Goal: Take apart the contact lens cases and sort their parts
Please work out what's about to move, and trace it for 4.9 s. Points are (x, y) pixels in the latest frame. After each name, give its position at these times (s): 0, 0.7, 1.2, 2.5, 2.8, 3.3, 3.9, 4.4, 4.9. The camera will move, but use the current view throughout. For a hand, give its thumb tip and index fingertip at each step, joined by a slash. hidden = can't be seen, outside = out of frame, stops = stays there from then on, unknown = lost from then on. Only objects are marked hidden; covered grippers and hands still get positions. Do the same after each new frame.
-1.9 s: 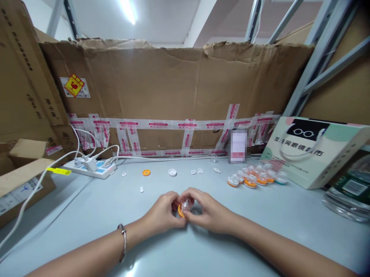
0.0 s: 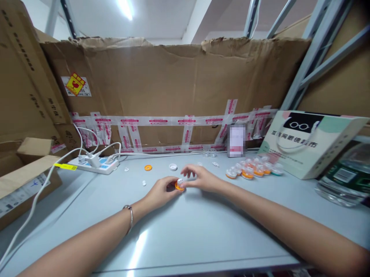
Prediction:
orange lens case ring: (180, 187) (179, 192) (180, 193) (181, 198) stops
white lens holder stem: (180, 182) (182, 188) (183, 189) (181, 181) (183, 184) (185, 187) (172, 175) (177, 178) (179, 181)
small white lens basket cap: hidden hidden hidden hidden hidden (187, 187) (199, 167) (198, 169) (197, 171)
left hand: (183, 190)/(184, 185) (185, 197)/(182, 196) (184, 197)/(182, 197) (183, 185)/(185, 180) (183, 185)/(188, 184) (183, 187)/(187, 187) (174, 177)/(176, 172) (178, 180)/(178, 174) (180, 185)/(183, 179)
right hand: (183, 179)/(183, 173) (182, 190)/(181, 190) (183, 191)/(181, 191) (184, 182)/(183, 182) (183, 182)/(179, 185) (184, 185)/(181, 189) (198, 166)/(197, 168) (187, 173)/(185, 173) (182, 182)/(178, 179)

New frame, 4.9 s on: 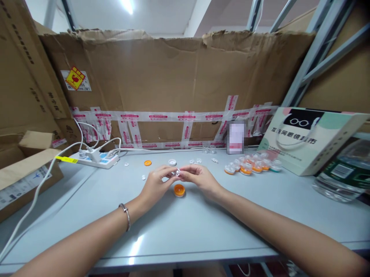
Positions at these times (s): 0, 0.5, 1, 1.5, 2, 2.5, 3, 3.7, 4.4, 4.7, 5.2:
orange lens case ring: (179, 190) (179, 190) (179, 190) (179, 190) (179, 190) (179, 190) (179, 190) (179, 190) (178, 190) (179, 181) (178, 163)
white lens holder stem: (177, 172) (180, 177) (180, 177) (182, 175) (182, 175) (175, 172) (175, 176) (218, 160) stops
small white lens basket cap: hidden hidden hidden (184, 175) (185, 175) (200, 164) (198, 165) stops
left hand: (178, 177)/(181, 172) (178, 177)/(183, 178) (179, 177)/(182, 179) (180, 178)/(182, 173) (181, 179)/(183, 176) (176, 176)/(176, 172) (179, 179)/(180, 175) (172, 176)/(177, 174) (182, 199)/(176, 190) (176, 200)/(176, 192) (174, 200)/(177, 191)
right hand: (179, 173)/(176, 171) (180, 175)/(178, 175) (180, 174)/(181, 177) (183, 174)/(183, 175) (186, 171)/(185, 174) (201, 163)/(202, 164) (177, 175)/(175, 174) (217, 158)/(218, 158) (176, 200)/(179, 192) (177, 186)/(179, 181) (176, 166)/(179, 162)

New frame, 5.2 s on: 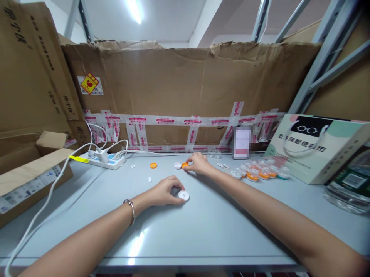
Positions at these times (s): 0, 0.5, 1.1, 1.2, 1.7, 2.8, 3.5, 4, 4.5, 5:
small white gear: hidden hidden hidden hidden (182, 196) (148, 179) stops
left hand: (183, 202)/(185, 194) (182, 201)/(185, 193) (184, 200)/(181, 198) (184, 200)/(181, 199) (177, 197)/(178, 199) (181, 192)/(182, 192) (183, 197)/(181, 200) (150, 175)/(149, 179) (145, 177)/(143, 180) (168, 180)/(168, 181)
right hand: (183, 169)/(185, 165) (183, 178)/(183, 170) (181, 205)/(183, 195) (180, 207)/(184, 197) (180, 204)/(184, 198) (181, 208)/(185, 197) (181, 207)/(186, 199) (182, 205)/(183, 197) stops

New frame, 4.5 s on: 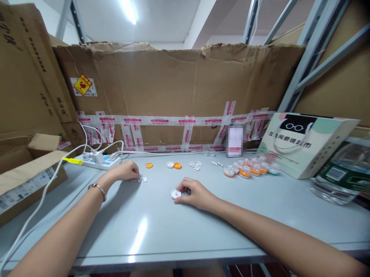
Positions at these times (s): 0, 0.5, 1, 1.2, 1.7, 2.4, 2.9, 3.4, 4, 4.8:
left hand: (139, 177)/(137, 180) (160, 179)/(161, 180) (176, 191)/(171, 193) (175, 192)/(170, 193) (176, 193)/(171, 195) (174, 192)/(176, 197) (176, 193)/(172, 194) (175, 192)/(170, 194) (171, 186)/(170, 188) (124, 180)/(120, 183)

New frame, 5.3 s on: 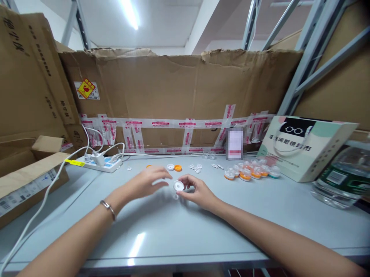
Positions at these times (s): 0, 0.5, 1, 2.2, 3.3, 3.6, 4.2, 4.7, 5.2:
white round case base: (179, 186) (144, 163) stops
flat white gear wheel: (176, 197) (176, 197) (176, 197) (126, 163) hidden hidden (130, 167) stops
left hand: (164, 180)/(167, 179) (143, 166)/(143, 170) (141, 167)/(142, 171) (123, 166)/(126, 166) (181, 150)/(180, 153) (186, 158)/(185, 161) (193, 193)/(186, 184) (186, 191)/(182, 179) (183, 188)/(185, 174)
right hand: (178, 193)/(177, 183) (180, 184)/(178, 175) (180, 186)/(178, 185) (181, 182)/(179, 183) (219, 159)/(219, 158) (228, 171)/(226, 167) (182, 184)/(189, 183) (180, 184)/(180, 184) (179, 184)/(178, 175)

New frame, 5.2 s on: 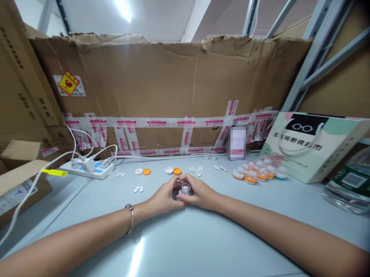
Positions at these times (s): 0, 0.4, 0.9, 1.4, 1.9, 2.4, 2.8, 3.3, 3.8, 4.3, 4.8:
clear dome lid: (186, 187) (186, 186) (185, 187) (182, 186) (182, 185) (182, 185) (182, 184) (182, 184) (184, 185) (213, 147) (218, 154)
left hand: (184, 202)/(187, 184) (186, 199)/(180, 191) (186, 199)/(183, 191) (184, 195)/(182, 191) (183, 196)/(180, 190) (184, 196)/(180, 190) (183, 196)/(181, 187) (182, 197)/(180, 189) stops
right hand: (180, 197)/(178, 185) (180, 196)/(182, 181) (183, 193)/(186, 182) (184, 194)/(182, 177) (182, 193)/(182, 185) (182, 193)/(182, 183) (181, 192)/(184, 184) (181, 194)/(179, 181) (183, 192)/(177, 186) (210, 148)/(211, 143) (215, 152)/(215, 149)

